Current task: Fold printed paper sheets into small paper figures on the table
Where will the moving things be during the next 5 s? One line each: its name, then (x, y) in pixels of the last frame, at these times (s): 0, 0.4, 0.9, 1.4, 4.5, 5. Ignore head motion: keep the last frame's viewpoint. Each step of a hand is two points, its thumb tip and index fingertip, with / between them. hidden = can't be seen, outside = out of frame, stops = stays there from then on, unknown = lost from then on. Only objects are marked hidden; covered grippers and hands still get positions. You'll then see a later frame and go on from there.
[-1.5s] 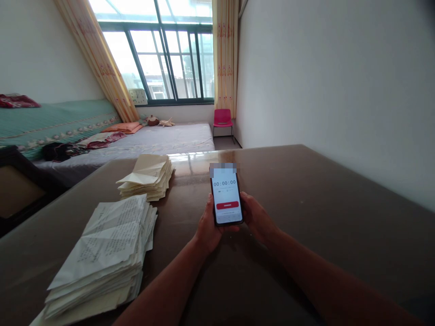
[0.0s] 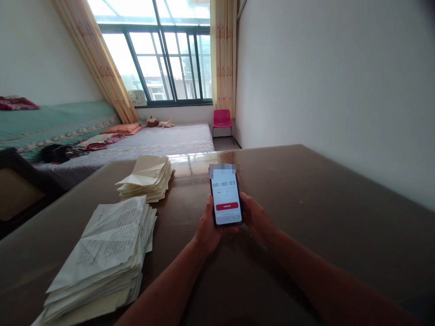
white printed paper sheet: (104, 238) (104, 238) (104, 238) (104, 238) (104, 238) (113, 234)
right hand: (241, 193)/(226, 194) (240, 193)/(226, 194) (240, 192)/(225, 194) (247, 186)/(236, 187) (236, 204)/(229, 207) (235, 203)/(229, 206)

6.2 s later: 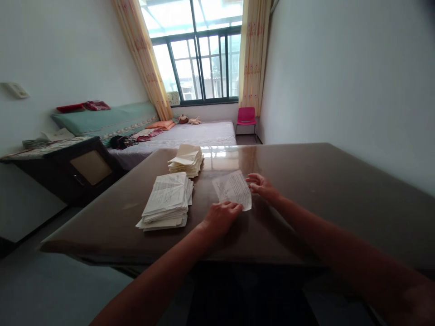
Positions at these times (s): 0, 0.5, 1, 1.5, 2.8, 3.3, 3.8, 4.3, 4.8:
white printed paper sheet: (232, 190) (238, 186) stops
left hand: (234, 212)/(240, 210) (245, 199)/(245, 198) (229, 189)/(227, 186) (229, 185)/(226, 174) (239, 197)/(244, 191) (243, 202)/(244, 190) (234, 197)/(236, 192) (236, 192)/(236, 192) (241, 195)/(240, 193)
right hand: (249, 185)/(247, 178) (252, 202)/(244, 191) (249, 185)/(247, 191) (249, 183)/(251, 178) (248, 182)/(249, 183) (242, 205)/(241, 189) (252, 199)/(251, 192) (252, 192)/(252, 192) (252, 190)/(249, 187)

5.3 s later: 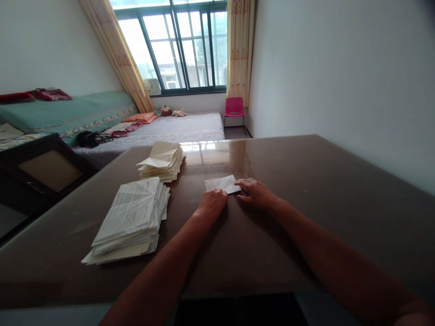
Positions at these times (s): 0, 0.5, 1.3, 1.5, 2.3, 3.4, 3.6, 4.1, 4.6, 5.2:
left hand: (222, 197)/(223, 198) (226, 200)/(230, 199) (221, 197)/(224, 193) (222, 198)/(224, 197) (223, 203)/(223, 198) (221, 207)/(223, 201) (222, 206)/(223, 200) (224, 208)/(221, 203) (214, 194)/(212, 199) (220, 203)/(227, 203)
right hand: (238, 196)/(233, 184) (239, 198)/(237, 197) (232, 187)/(237, 191) (231, 187)/(236, 189) (231, 186)/(236, 188) (224, 212)/(219, 197) (227, 220)/(225, 197) (233, 210)/(232, 194) (225, 196)/(218, 186) (235, 198)/(232, 200)

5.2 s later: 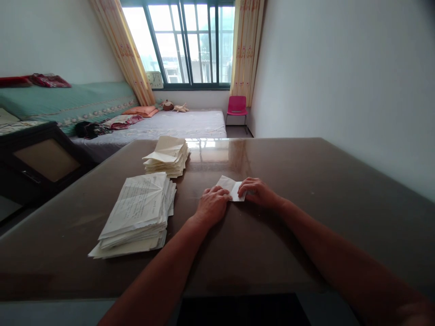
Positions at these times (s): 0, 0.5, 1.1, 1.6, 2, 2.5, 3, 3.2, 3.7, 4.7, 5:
left hand: (228, 201)/(234, 201) (227, 202)/(233, 203) (228, 201)/(232, 202) (228, 201)/(233, 202) (228, 203)/(232, 204) (227, 202)/(233, 197) (229, 205)/(236, 201) (229, 205)/(236, 200) (220, 200)/(227, 192) (223, 198)/(228, 196) (219, 195)/(224, 193)
right hand: (242, 197)/(239, 198) (240, 192)/(241, 197) (243, 198)/(238, 194) (245, 193)/(241, 193) (240, 189)/(246, 192) (241, 191)/(246, 193) (241, 191)/(247, 192) (246, 189)/(250, 188) (240, 199)/(232, 197) (242, 194)/(237, 195) (243, 193)/(237, 193)

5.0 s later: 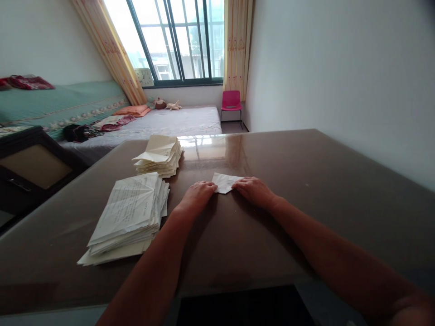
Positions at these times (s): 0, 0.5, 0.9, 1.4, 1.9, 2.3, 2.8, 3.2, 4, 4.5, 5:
left hand: (213, 193)/(219, 189) (209, 189)/(220, 183) (211, 192)/(221, 187) (222, 194)/(225, 194) (228, 207)/(234, 193) (223, 197)/(226, 197) (225, 191)/(223, 188) (224, 191)/(225, 188) (224, 191)/(230, 184) (235, 210)/(234, 194) (236, 209)/(233, 193)
right hand: (237, 189)/(232, 189) (236, 187)/(232, 187) (238, 186)/(235, 187) (240, 188)/(234, 184) (237, 201)/(235, 197) (237, 200)/(236, 199) (236, 196)/(236, 195) (235, 198)/(232, 197) (243, 204)/(231, 197) (243, 205)/(232, 197) (243, 193)/(231, 188)

